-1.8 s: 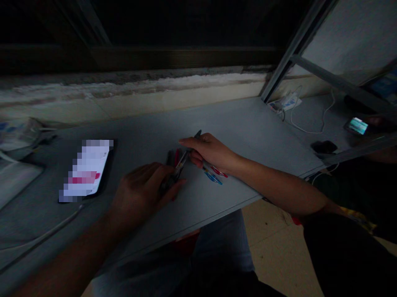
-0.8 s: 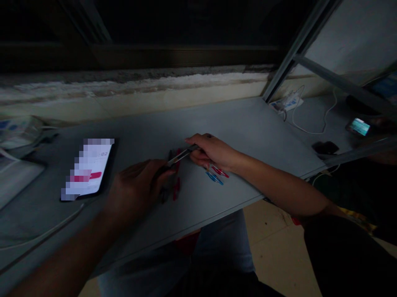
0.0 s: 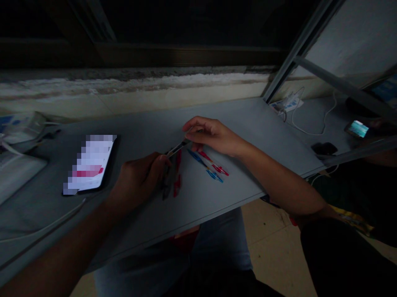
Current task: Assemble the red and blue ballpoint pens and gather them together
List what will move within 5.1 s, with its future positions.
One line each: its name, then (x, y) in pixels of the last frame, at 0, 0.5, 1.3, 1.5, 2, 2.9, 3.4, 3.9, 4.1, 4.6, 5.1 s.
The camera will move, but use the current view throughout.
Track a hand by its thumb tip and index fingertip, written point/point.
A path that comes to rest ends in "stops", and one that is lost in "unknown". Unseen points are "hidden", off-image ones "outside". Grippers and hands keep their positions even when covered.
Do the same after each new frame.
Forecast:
black ballpoint pen: (177, 148) (183, 153) (182, 149) (182, 147) (185, 153) (182, 152) (189, 162) (189, 170) (190, 173) stops
left hand: (166, 156)/(169, 169) (171, 162)/(171, 177) (169, 164)/(174, 174) (169, 164)/(175, 169) (174, 166)/(178, 166) (172, 162)/(176, 162) (188, 191)/(193, 180) (192, 201)/(193, 197) (193, 203)/(195, 196) (189, 199)/(194, 196) (189, 199)/(194, 197)
right hand: (183, 141)/(185, 133) (195, 151)/(196, 142) (184, 134)/(188, 127) (189, 121)/(191, 121) (178, 138)/(201, 145) (185, 138)/(200, 146) (179, 135)/(198, 145) (173, 150)/(197, 155) (174, 150)/(195, 156) (174, 152)/(196, 156) (174, 152)/(196, 159)

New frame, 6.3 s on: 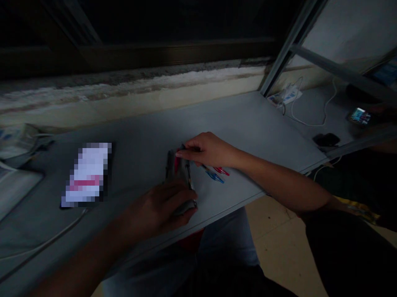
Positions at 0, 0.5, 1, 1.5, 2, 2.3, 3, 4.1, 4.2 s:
black ballpoint pen: (189, 177) (201, 172) (196, 182) (205, 181) (203, 169) stops
red ballpoint pen: (176, 168) (176, 167) (168, 164) (170, 162) (181, 168) (183, 169) (179, 166) (172, 160) (171, 160)
blue ballpoint pen: (210, 172) (210, 172) (215, 179) (217, 180) (207, 167) stops
red ballpoint pen: (218, 169) (218, 169) (227, 175) (220, 170) (211, 163) stops
left hand: (191, 203)/(195, 202) (180, 179)/(170, 185) (171, 174)/(165, 181) (170, 172)/(165, 180) (175, 180)/(177, 174) (171, 175)/(176, 186) (171, 169)/(173, 179) (168, 166)/(173, 177) (169, 166)/(174, 178)
right hand: (174, 156)/(194, 161) (183, 152)/(194, 153) (186, 179)/(188, 173) (190, 172)/(192, 170) (165, 153)/(201, 164) (172, 172)/(201, 170) (174, 164)/(185, 163) (180, 150)/(179, 142) (181, 150)/(178, 140)

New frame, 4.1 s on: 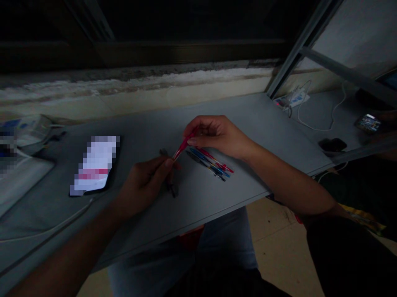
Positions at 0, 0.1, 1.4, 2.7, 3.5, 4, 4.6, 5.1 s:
red ballpoint pen: (177, 154) (176, 154) (178, 158) (175, 158) (173, 155) (173, 157) (184, 163) (185, 160)
left hand: (172, 161)/(176, 172) (173, 161)/(177, 173) (178, 168)/(180, 163) (176, 164)/(176, 160) (174, 162)/(176, 154) (175, 162)/(177, 154) (189, 190)/(196, 174) (193, 195)/(191, 191)
right hand: (185, 146)/(184, 138) (187, 145)/(184, 135) (184, 143)/(185, 136) (179, 139)/(197, 153) (179, 136)/(209, 155) (181, 148)/(191, 150) (178, 134)/(194, 143) (174, 162)/(189, 163)

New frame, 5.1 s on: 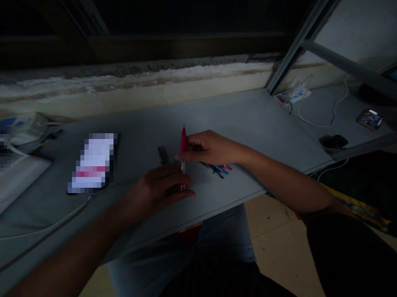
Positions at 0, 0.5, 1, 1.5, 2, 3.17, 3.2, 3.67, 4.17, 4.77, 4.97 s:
black ballpoint pen: (211, 167) (218, 171) (219, 171) (209, 171) (209, 171) (201, 180) (202, 172) stops
red ballpoint pen: (183, 158) (182, 157) (184, 162) (184, 162) (184, 162) (190, 170) (190, 170) (195, 170) stops
black ballpoint pen: (165, 159) (165, 159) (165, 159) (165, 159) (165, 159) (165, 159) (165, 159) (167, 170) (181, 162) (181, 157) (180, 158)
blue ballpoint pen: (218, 167) (223, 170) (224, 170) (215, 170) (215, 171) (219, 175) (219, 175) (214, 175) (210, 171) stops
red ballpoint pen: (226, 167) (230, 167) (230, 168) (222, 169) (222, 170) (225, 173) (225, 173) (221, 174) (214, 169) stops
left hand: (192, 193)/(189, 190) (191, 189)/(188, 184) (192, 193)/(191, 182) (194, 192)/(189, 185) (193, 192)/(190, 186) (194, 193)/(200, 181) (194, 193)/(200, 181) (175, 170)/(166, 163) (176, 175)/(172, 162) (177, 170)/(178, 163) (178, 170)/(180, 165)
right hand: (171, 160)/(188, 161) (176, 167)/(196, 167) (175, 161)/(196, 165) (177, 156)/(194, 162) (178, 158)/(192, 162) (182, 166)/(177, 154) (184, 166)/(178, 156) (187, 165)/(185, 157) (166, 165)/(193, 169) (169, 139)/(202, 163) (170, 137)/(205, 161)

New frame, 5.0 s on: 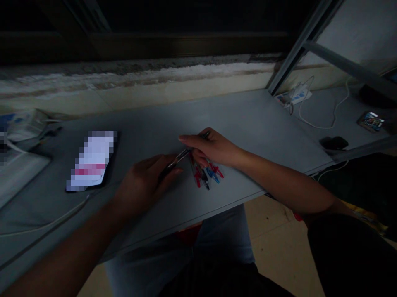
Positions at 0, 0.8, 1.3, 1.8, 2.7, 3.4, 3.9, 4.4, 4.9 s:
left hand: (177, 169)/(180, 165) (178, 170)/(178, 168) (178, 169)/(177, 172) (176, 176)/(171, 189) (177, 165)/(171, 176) (174, 160)/(175, 165) (177, 165)/(181, 173) (177, 168)/(181, 156) (176, 168)/(180, 150)
right hand: (171, 136)/(206, 160) (171, 150)/(202, 161) (170, 138)/(203, 153) (186, 168)/(195, 160) (184, 146)/(184, 138) (187, 147)/(188, 139) (192, 144)/(202, 137) (187, 145)/(187, 131) (184, 132)/(187, 126)

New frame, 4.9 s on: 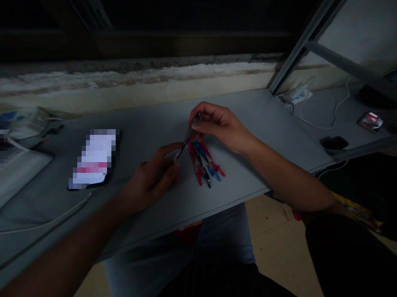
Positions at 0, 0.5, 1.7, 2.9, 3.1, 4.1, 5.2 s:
black ballpoint pen: (182, 149) (177, 151) (174, 148) (186, 162) (186, 168) (181, 170) (184, 174)
left hand: (177, 166)/(181, 147) (177, 161)/(180, 149) (171, 156)/(173, 156) (194, 195)/(193, 190) (194, 203)/(199, 179) (194, 199)/(183, 185) (198, 209)/(187, 192)
right hand: (186, 129)/(189, 123) (182, 137)/(191, 135) (181, 136)/(191, 142) (176, 141)/(199, 148) (175, 150)/(198, 154) (179, 149)/(190, 152) (176, 160)/(180, 143)

